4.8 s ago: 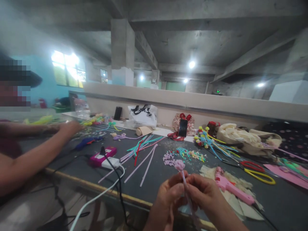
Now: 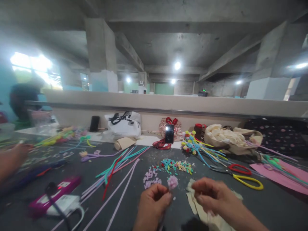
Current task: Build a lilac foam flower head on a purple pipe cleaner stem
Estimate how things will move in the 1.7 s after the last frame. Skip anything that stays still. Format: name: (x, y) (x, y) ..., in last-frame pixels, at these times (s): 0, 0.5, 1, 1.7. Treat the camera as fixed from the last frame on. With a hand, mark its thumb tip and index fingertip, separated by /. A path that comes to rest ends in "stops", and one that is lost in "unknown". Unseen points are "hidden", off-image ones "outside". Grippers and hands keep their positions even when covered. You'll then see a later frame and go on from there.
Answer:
lilac foam flower on purple pipe cleaner stem: (172, 183) (181, 177) (181, 180) (181, 182)
right hand: (196, 201)/(194, 196) (182, 181)/(176, 175) (182, 181)/(177, 179) (186, 193)/(174, 172)

